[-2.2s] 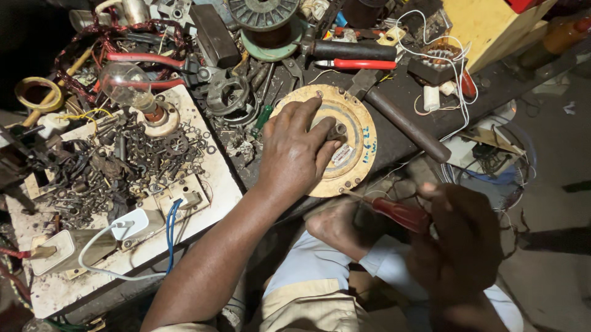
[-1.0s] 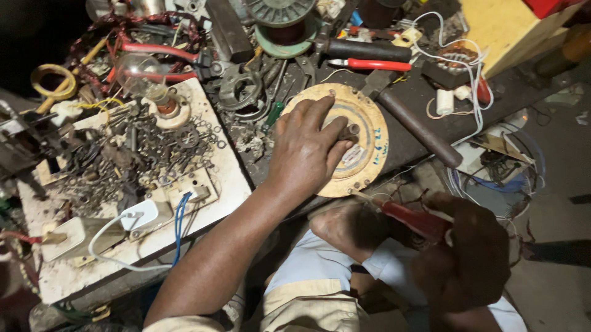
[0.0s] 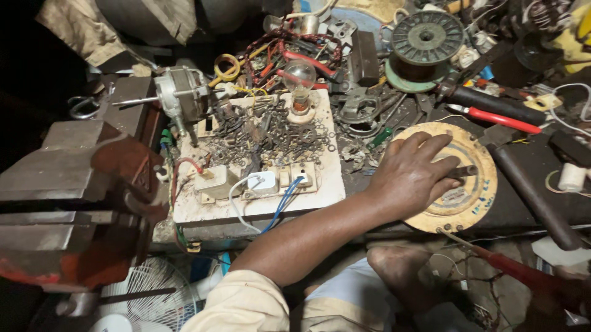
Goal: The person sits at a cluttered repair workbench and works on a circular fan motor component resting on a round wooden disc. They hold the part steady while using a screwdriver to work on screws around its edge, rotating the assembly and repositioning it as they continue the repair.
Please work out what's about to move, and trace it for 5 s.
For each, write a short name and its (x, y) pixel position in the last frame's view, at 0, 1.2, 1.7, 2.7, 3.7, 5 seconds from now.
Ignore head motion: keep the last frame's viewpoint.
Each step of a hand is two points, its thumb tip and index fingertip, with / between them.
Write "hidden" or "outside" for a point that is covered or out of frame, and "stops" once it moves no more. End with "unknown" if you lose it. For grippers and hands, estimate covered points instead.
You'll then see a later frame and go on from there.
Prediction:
round cream fan motor housing: (440, 177) (421, 175) (449, 182) (452, 181) (415, 184) (404, 183)
red-handled screwdriver: hidden (573, 308) (549, 116) (406, 85) stops
left hand: (454, 187)/(453, 162) (439, 181)/(442, 161) (468, 197)/(465, 175) (470, 197)/(470, 174) (427, 197)/(430, 167) (394, 135)/(393, 106)

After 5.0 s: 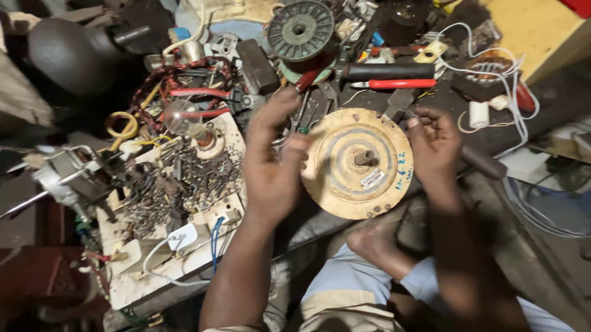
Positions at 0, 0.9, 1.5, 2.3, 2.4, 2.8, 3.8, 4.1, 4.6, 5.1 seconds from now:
round cream fan motor housing: (357, 163) (357, 162) (365, 158) (382, 145) (383, 144) (389, 140) (379, 148) (380, 150) (393, 140) (396, 131)
left hand: (301, 140)/(293, 109) (370, 169)/(362, 141) (378, 163)/(374, 143) (396, 145)/(391, 127) (398, 144)/(393, 124) (402, 142)/(400, 119) (387, 155)/(387, 141) (390, 152)/(391, 138) (396, 149)/(399, 133) (418, 141)/(412, 115)
right hand: (413, 122)/(419, 111) (404, 124)/(406, 113) (410, 125)/(411, 115) (427, 117)/(427, 109) (430, 114)/(428, 107) (439, 106)/(436, 100) (442, 176)/(440, 167) (437, 174)/(439, 165) (450, 158)/(475, 167) (322, 190)/(312, 174)

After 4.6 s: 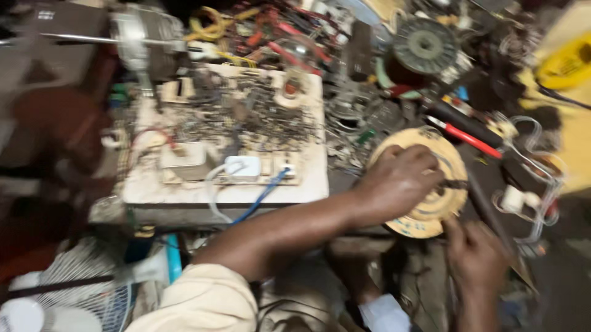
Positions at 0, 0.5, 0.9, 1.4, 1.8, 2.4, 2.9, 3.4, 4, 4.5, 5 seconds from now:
round cream fan motor housing: (417, 183) (422, 177) (426, 183) (433, 180) (428, 179) (399, 183) (393, 181) (383, 181) (367, 173) hidden hidden
left hand: (426, 192)/(436, 180) (437, 195)/(442, 171) (436, 213)/(444, 185) (439, 214)/(447, 184) (429, 213)/(436, 192) (404, 189)/(414, 173) (396, 185)/(406, 167) (393, 190)/(404, 173) (367, 180)/(377, 165) unknown
right hand: (451, 222)/(466, 239) (359, 193)/(357, 175) (330, 158)/(317, 141) (348, 153)/(329, 132) (360, 147)/(345, 135) outside (421, 255)/(427, 245) (411, 226)/(418, 221) (381, 226)/(398, 209) (394, 257)/(412, 242) (344, 252)/(352, 250)

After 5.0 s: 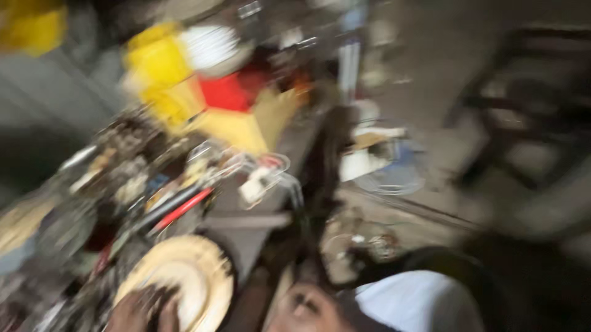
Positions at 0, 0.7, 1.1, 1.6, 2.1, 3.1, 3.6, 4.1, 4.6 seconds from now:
round cream fan motor housing: hidden (207, 273) (208, 275) (206, 276) (208, 274) (214, 266) (222, 257) (220, 255) (217, 263)
right hand: (290, 305)/(291, 296) (261, 254)/(254, 247) (263, 267)/(262, 259) (262, 277)/(259, 268) (268, 274)/(258, 264) (271, 263)/(268, 255) (275, 257)/(270, 247) (276, 254)/(268, 244) (275, 259)/(268, 251)

